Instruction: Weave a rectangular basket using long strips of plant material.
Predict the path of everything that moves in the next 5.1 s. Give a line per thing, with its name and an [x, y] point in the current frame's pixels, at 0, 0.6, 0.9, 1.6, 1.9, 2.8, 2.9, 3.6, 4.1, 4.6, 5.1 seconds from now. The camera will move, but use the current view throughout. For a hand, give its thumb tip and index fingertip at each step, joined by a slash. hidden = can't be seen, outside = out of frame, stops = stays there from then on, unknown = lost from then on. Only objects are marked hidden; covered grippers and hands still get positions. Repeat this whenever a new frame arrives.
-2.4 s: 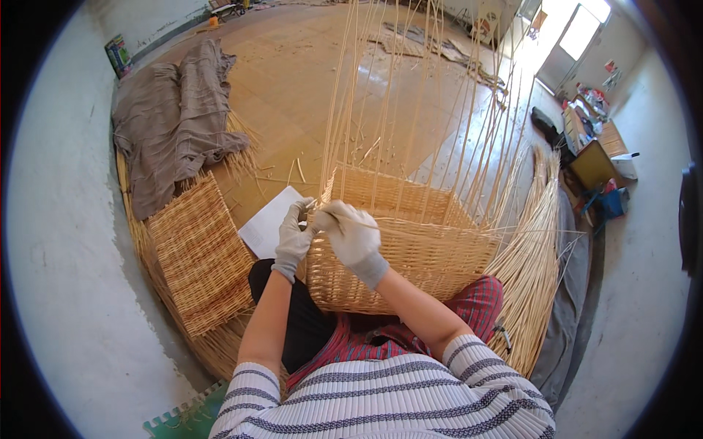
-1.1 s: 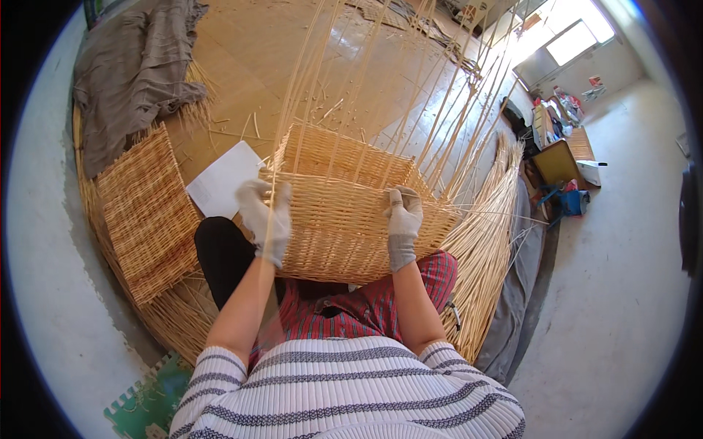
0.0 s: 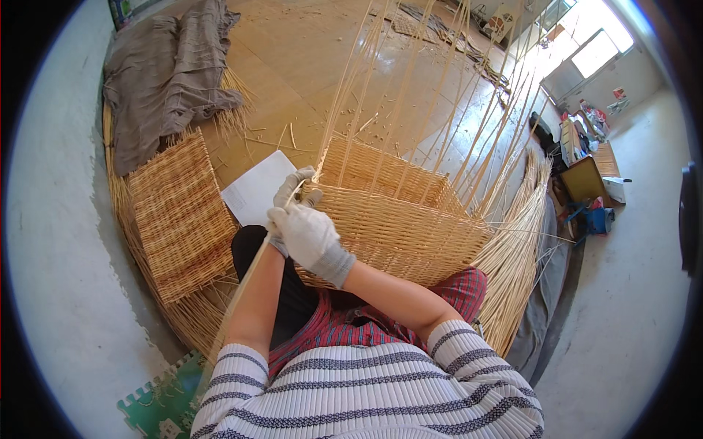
rectangular wicker basket: [384, 219] [387, 221] [384, 225] [388, 226] [396, 227] [393, 209] [393, 214] [393, 201] [394, 191] [387, 206] [397, 215]
blue tape measure: hidden hidden hidden hidden hidden [334, 277] [334, 277] [334, 277] [342, 286] [351, 296] [363, 308]
left hand: [322, 196]/[314, 178] [321, 186]/[319, 180] [319, 183]/[328, 173] [392, 207]/[382, 182] [379, 159]/[370, 173] [370, 167]/[380, 135] [369, 170]/[380, 139] unknown
right hand: [279, 226]/[280, 223] [369, 190]/[362, 185] [371, 138]/[381, 111] [442, 220]/[444, 203] [412, 155]/[396, 168] [386, 163]/[405, 146] [385, 165]/[403, 150] [352, 298]/[351, 294] [323, 292]/[316, 286] [332, 302]/[334, 294] [347, 317]/[347, 301]

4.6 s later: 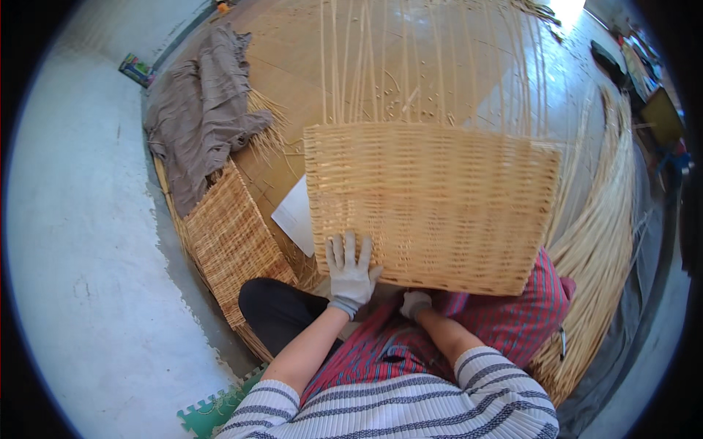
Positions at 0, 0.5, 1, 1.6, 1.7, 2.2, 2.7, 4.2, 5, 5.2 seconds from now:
rectangular wicker basket: [431, 206] [438, 222] [454, 245] [418, 203] [422, 203] [428, 192] [432, 208] [436, 187] [435, 180] [435, 176]
blue tape measure: [393, 322] [397, 343] [447, 364] [377, 289] [377, 288] [384, 279] [394, 285] [392, 302] [384, 298] [385, 297]
red-handled pruning shears: [562, 341] [562, 341] [562, 341] [550, 317] [546, 324] [542, 358] [572, 264] [539, 217] [545, 209] [544, 209]
left hand: [380, 266]/[367, 236] [396, 285]/[377, 251] [444, 355]/[448, 333] [369, 263]/[374, 268] [372, 259]/[377, 265] [382, 250]/[388, 254] [390, 256]/[394, 262] [386, 267]/[395, 270] [381, 266]/[386, 263] [382, 264]/[387, 265]
right hand: [402, 306]/[406, 295] [385, 347]/[389, 327] [507, 351]/[519, 343] [536, 323]/[563, 316] [534, 327]/[561, 320] [551, 358]/[553, 349] [548, 266]/[548, 264] [527, 224]/[551, 215] [531, 218]/[548, 214] [532, 218]/[546, 215]

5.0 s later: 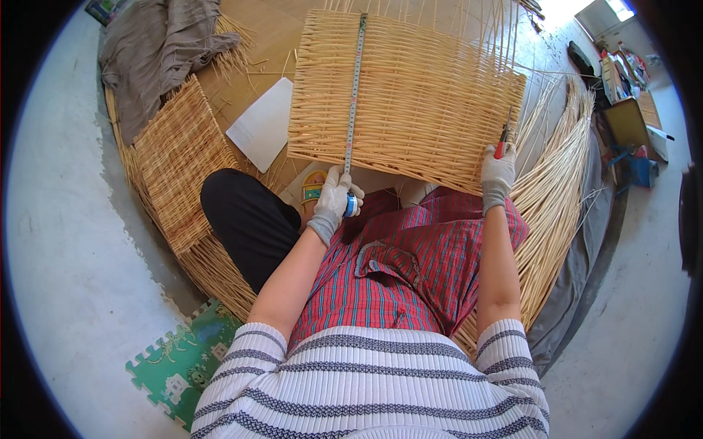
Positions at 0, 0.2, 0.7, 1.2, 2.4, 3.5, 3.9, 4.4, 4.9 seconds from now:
rectangular wicker basket: [404, 99] [404, 95] [405, 108] [402, 111] [395, 104] [387, 116] [398, 145] [394, 142] [393, 142]
blue tape measure: [350, 204] [352, 203] [381, 216] [397, 226] [423, 223] [437, 231] hidden hidden hidden
red-handled pruning shears: [503, 140] [503, 141] [495, 150] [490, 151] [491, 145] [488, 156] [475, 209] [441, 79] [460, 94]
left hand: [347, 173]/[350, 172] [347, 172]/[351, 174] [380, 186]/[387, 193] [399, 196]/[405, 203] [428, 195]/[433, 204] [444, 203]/[448, 209] [427, 191]/[428, 185] [471, 138]/[464, 116] [503, 161]/[495, 147]
right hand: [492, 144]/[506, 146] [492, 144]/[504, 145] [484, 156]/[512, 155] [479, 158]/[508, 157] [475, 147]/[493, 148] [473, 159]/[497, 155] [455, 209]/[479, 191] [465, 63]/[454, 52] [477, 71]/[475, 70]

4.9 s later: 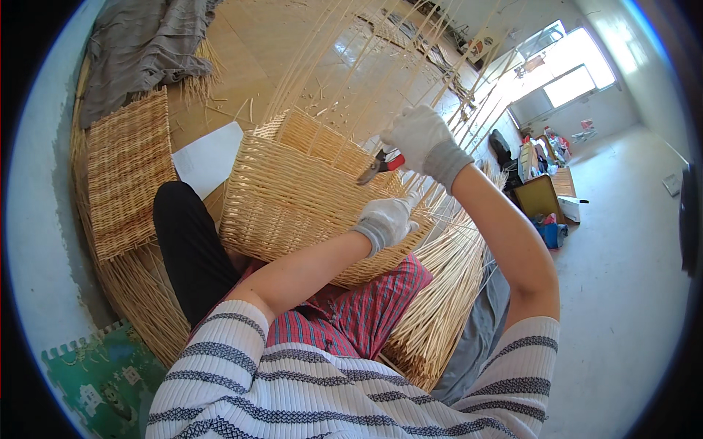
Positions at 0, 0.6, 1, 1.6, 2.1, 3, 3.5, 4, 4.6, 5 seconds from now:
red-handled pruning shears: [381, 164] [405, 171] [427, 187] [421, 185] [414, 186] [415, 187] [434, 198] [460, 211] [471, 225] [413, 305]
left hand: [409, 220]/[403, 210] [417, 221]/[413, 204] [432, 257]/[425, 249] [418, 226]/[419, 209] [412, 251]/[415, 245] [375, 188]/[367, 185] [384, 201]/[391, 196] [406, 209]/[405, 206] [395, 215]/[414, 206] [392, 212]/[413, 206]
right hand: [397, 148]/[397, 147] [421, 153]/[412, 149] [442, 179]/[437, 172] [439, 172]/[432, 167] [434, 181]/[425, 169] [435, 179]/[431, 168] [451, 192]/[443, 182] [481, 210]/[474, 199] [472, 236]/[477, 226] [407, 310]/[422, 312]

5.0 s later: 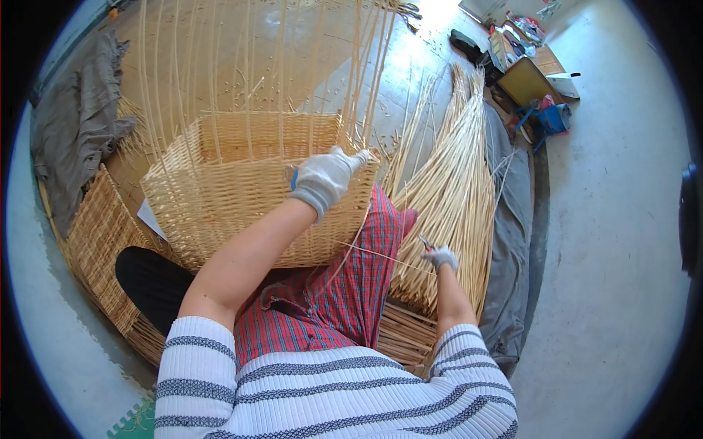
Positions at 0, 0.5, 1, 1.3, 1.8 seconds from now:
rectangular wicker basket: [261, 192] [262, 194] [264, 192] [272, 185] [272, 134]
blue tape measure: [295, 178] hidden hidden hidden [163, 218]
red-handled pruning shears: [429, 248] [428, 265] stops
left hand: [336, 168]/[363, 150] [203, 220]/[196, 210] [167, 181]/[163, 169] [175, 199]/[169, 185] [178, 151]/[161, 140]
right hand: [422, 256]/[441, 252] [428, 223]/[426, 216] [261, 257]/[258, 268] [273, 247]/[262, 252] [354, 198]/[339, 192]

